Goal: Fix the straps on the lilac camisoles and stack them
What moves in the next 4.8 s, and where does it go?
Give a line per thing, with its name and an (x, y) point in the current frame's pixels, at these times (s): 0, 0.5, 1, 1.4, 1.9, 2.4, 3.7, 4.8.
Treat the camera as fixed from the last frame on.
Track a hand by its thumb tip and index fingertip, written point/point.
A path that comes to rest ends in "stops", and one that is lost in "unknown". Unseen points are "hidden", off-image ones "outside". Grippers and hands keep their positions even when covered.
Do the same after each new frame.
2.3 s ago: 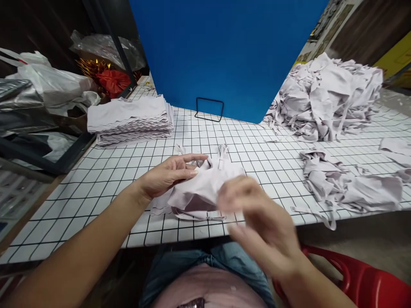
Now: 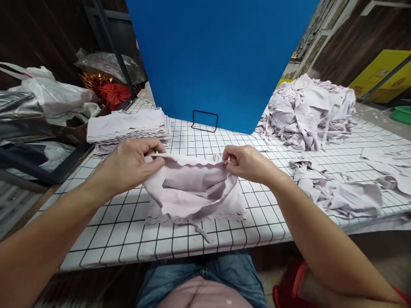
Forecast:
lilac camisole: (191, 185) (177, 185) (161, 184) (168, 182) (160, 182) (184, 200) (198, 198) (202, 176)
left hand: (165, 160)/(163, 161) (148, 165)/(148, 165) (143, 159)/(141, 157) (155, 180)/(156, 175) (127, 172)/(123, 175) (156, 177)/(153, 180) (209, 172)/(210, 173) (213, 115)/(213, 120)
right hand: (226, 166)/(225, 164) (196, 181)/(194, 175) (156, 176)/(165, 180) (159, 161)/(174, 168) (192, 166)/(194, 167) (212, 160)/(212, 159) (219, 167)/(221, 170) (219, 168)/(203, 161)

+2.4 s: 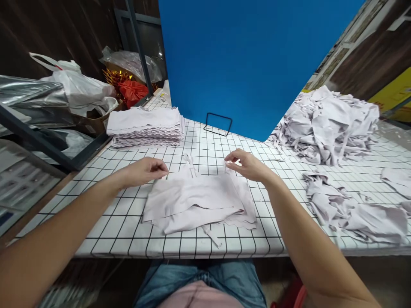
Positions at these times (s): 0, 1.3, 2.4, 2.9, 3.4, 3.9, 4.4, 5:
lilac camisole: (196, 200) (209, 200) (229, 179) (164, 133) (196, 162) (195, 167) (203, 163) (206, 166)
left hand: (171, 174)/(168, 176) (222, 175)/(222, 176) (250, 119)/(249, 124) unknown
right hand: (227, 164)/(226, 162) (233, 172)/(234, 175) (245, 173)/(227, 164) (235, 187)/(224, 179) (251, 175)/(250, 174) (247, 167)/(244, 168) (261, 162)/(263, 162) (257, 159)/(263, 160)

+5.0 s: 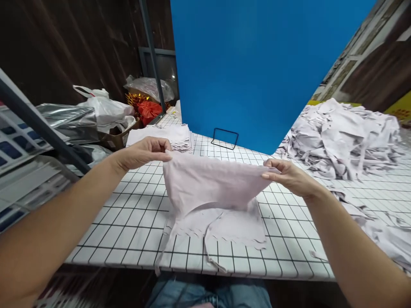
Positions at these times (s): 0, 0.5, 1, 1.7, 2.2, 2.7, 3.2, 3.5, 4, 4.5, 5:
lilac camisole: (212, 181) (228, 95) (215, 194) (214, 207) (222, 210) (211, 213) (211, 211) (213, 209) (218, 213) (219, 211) (216, 213)
left hand: (173, 161)/(170, 158) (188, 78)/(181, 73) (176, 196)/(177, 198) (168, 219)/(176, 221) (214, 210)/(220, 208) (242, 207)/(244, 191) (242, 207)/(245, 192) (243, 207)/(244, 193) (250, 191)/(250, 196) (247, 186)/(246, 192) (238, 191)/(236, 191)
right hand: (261, 176)/(268, 177) (278, 91)/(293, 95) (263, 209)/(258, 207) (268, 234)/(262, 233) (258, 191)/(258, 195) (236, 170)/(239, 173) (229, 158)/(230, 158) (240, 153)/(238, 146) (251, 183)/(244, 180) (247, 184)/(244, 179) (237, 192)/(236, 190)

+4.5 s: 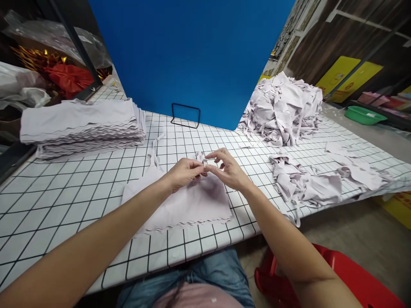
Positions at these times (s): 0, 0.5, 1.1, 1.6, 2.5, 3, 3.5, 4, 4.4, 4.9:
lilac camisole: (181, 200) (179, 203) (176, 202) stops
left hand: (209, 168)/(209, 173) (201, 173)/(200, 174) (199, 186)/(195, 186) (196, 185)/(194, 188) (195, 186)/(193, 190) (194, 186)/(194, 190) (194, 187)/(194, 191) (194, 188)/(194, 191) (195, 187)/(194, 191) (195, 187)/(197, 188)
right hand: (208, 165)/(206, 160) (200, 175)/(199, 173) (197, 180)/(199, 181) (197, 177)/(198, 178) (197, 182)/(198, 183) (197, 181)/(198, 184) (199, 181)/(200, 184) (199, 182)/(199, 185) (200, 183)/(200, 185) (203, 183)/(202, 186)

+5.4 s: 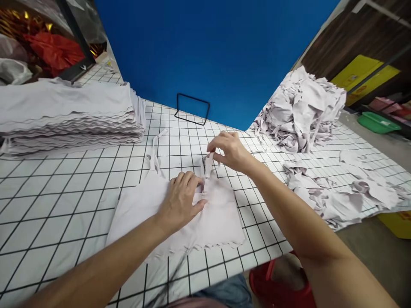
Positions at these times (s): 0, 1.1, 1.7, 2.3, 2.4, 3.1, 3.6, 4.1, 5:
lilac camisole: (180, 218) (159, 226) (156, 239) (164, 232) (165, 232) (146, 241) (133, 240) (157, 229) (157, 229)
left hand: (204, 197)/(203, 186) (167, 199)/(175, 178) (168, 201)/(177, 180) (169, 199)/(175, 175) (169, 198)/(175, 174) (157, 184)/(157, 182) (145, 181)/(151, 184) (158, 197)/(156, 196) (160, 198)/(152, 205)
right hand: (213, 153)/(211, 155) (143, 153)/(155, 157) (169, 208)/(154, 209) (156, 231)/(168, 218) (165, 237)/(175, 232) (151, 172)/(166, 180) (145, 176)/(140, 168) (163, 188)/(165, 192) (160, 195)/(160, 199)

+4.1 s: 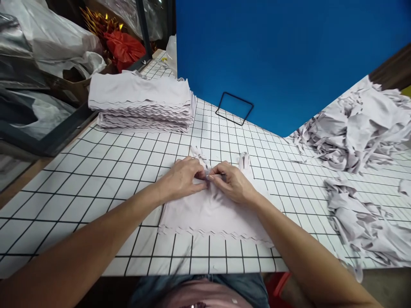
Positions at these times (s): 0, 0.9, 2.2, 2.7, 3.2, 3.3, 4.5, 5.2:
lilac camisole: (211, 208) (210, 209) (207, 205) (230, 213) stops
lilac camisole: (350, 204) (350, 204) (350, 204) (350, 204) (350, 201) (336, 190) (242, 187) (240, 184)
left hand: (205, 182)/(202, 181) (206, 184)/(199, 188) (205, 177)/(205, 166) unknown
right hand: (211, 176)/(211, 179) (208, 181)/(207, 184) (190, 144)/(197, 145) (258, 156)/(258, 153) (362, 180)/(347, 180) (386, 167)/(348, 169) (297, 171)/(291, 170) (324, 171)/(314, 169)

